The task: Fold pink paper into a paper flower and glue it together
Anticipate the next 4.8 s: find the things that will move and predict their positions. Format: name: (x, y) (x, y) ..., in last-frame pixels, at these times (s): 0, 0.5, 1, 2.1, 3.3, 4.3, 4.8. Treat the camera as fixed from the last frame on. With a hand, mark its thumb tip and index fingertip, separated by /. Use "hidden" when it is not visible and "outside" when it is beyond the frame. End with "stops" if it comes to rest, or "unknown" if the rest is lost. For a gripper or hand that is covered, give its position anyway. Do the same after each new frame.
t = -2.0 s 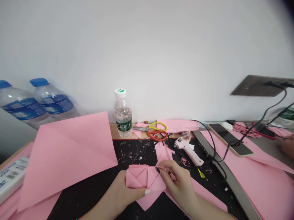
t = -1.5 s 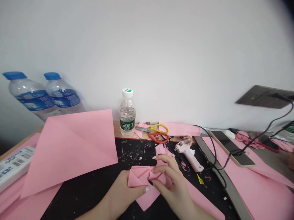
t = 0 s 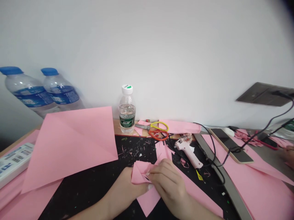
folded pink origami paper: (147, 185) (145, 180) (145, 178) (147, 180) (148, 184) (157, 169) (152, 155)
left hand: (152, 184)/(154, 179) (151, 178)/(154, 163) (150, 180)/(153, 163) (149, 179)/(152, 172) (147, 177)/(147, 187) (151, 196)/(157, 163) (139, 170)/(134, 144)
right hand: (154, 177)/(146, 178) (156, 181)/(143, 173) (160, 187)/(143, 174) (152, 170)/(155, 176) (151, 171)/(156, 178) (148, 190)/(154, 160) (159, 162)/(155, 161)

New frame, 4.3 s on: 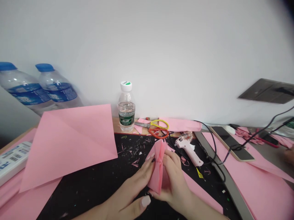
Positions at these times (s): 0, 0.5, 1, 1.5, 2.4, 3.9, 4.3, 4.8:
folded pink origami paper: (158, 167) (153, 153) (143, 168) (144, 168) (143, 169) (139, 164) (143, 169) (142, 169)
left hand: (151, 195)/(157, 162) (139, 168)/(134, 143) (144, 168)/(148, 162) (146, 170)/(151, 170) (145, 167)/(151, 170) (142, 163)/(145, 162) (146, 172)/(148, 177) (146, 173)/(150, 169)
right hand: (148, 189)/(154, 159) (160, 160)/(155, 159) (152, 171)/(150, 165) (157, 169)/(152, 155) (157, 168)/(154, 162) (159, 182)/(145, 180) (162, 162)/(159, 164) (151, 167)/(154, 177)

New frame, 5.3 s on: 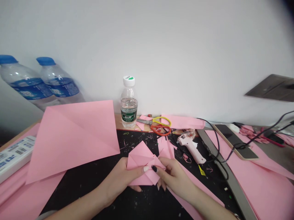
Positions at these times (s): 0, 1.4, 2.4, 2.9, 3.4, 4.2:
folded pink origami paper: (144, 165) (145, 167) (147, 157) (148, 169) (152, 164) (152, 169)
left hand: (150, 166)/(153, 163) (150, 172)/(154, 167) (150, 170)/(152, 163) (145, 162)/(151, 155) (150, 170)/(154, 165) (155, 176)/(160, 165)
right hand: (153, 166)/(155, 174) (151, 168)/(153, 174) (159, 159)/(160, 165) (161, 157)/(159, 156) (166, 159)/(162, 147) (153, 163)/(147, 161)

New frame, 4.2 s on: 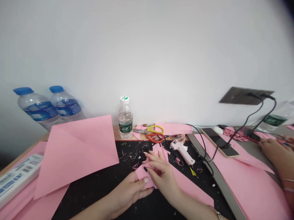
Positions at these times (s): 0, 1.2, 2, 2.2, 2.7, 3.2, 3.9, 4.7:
folded pink origami paper: (148, 173) (147, 170) (144, 169) (144, 169) (145, 169) (148, 165) (149, 167) (149, 170)
left hand: (150, 178)/(155, 169) (149, 177)/(154, 174) (143, 168)/(146, 177) (143, 168)/(145, 177) (141, 167)/(146, 173) (140, 167)/(144, 172) (144, 169)/(147, 171) (146, 179)/(143, 187)
right hand: (148, 168)/(143, 167) (153, 169)/(149, 173) (148, 184)/(141, 184) (148, 185)/(141, 184) (148, 185)/(143, 180) (149, 167)/(152, 153) (148, 170)/(148, 163) (147, 177)/(146, 169)

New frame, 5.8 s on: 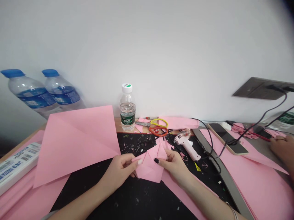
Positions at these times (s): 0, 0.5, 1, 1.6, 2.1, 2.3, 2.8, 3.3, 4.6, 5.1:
folded pink origami paper: (150, 163) (147, 168) (146, 171) (145, 171) (147, 176) (148, 180) (148, 179) (148, 178) (147, 179) (145, 176)
left hand: (142, 160)/(139, 169) (148, 168)/(153, 163) (148, 171)/(150, 172) (148, 172)/(149, 170) (148, 176)/(151, 177) (150, 180)/(152, 180) (151, 180)/(154, 178) (151, 178)/(155, 175) (153, 178)/(156, 166) (151, 174)/(154, 162)
right hand: (157, 158)/(154, 157) (153, 168)/(150, 162) (154, 166)/(156, 163) (154, 164)/(158, 155) (153, 168)/(153, 168) (152, 171)/(150, 173) (164, 160)/(157, 160) (153, 167)/(156, 168) (158, 175)/(145, 170) (163, 183)/(142, 167)

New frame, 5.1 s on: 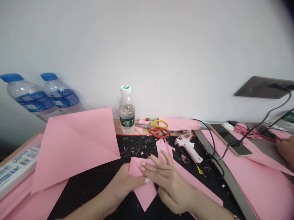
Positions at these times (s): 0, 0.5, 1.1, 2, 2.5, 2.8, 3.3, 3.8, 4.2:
folded pink origami paper: (145, 181) (147, 179) (148, 179) (146, 166) (149, 168) (151, 169) (154, 171) (154, 154) (156, 160)
left hand: (152, 178)/(154, 165) (151, 180)/(154, 166) (149, 173)/(150, 174) (144, 163)/(145, 170) unknown
right hand: (164, 188)/(142, 171) (153, 168)/(157, 170) (154, 171)/(157, 174) (159, 159)/(164, 155) (164, 139)/(161, 135) (159, 150)/(156, 145) (156, 165)/(154, 163) (157, 150)/(154, 146) (158, 159)/(158, 160)

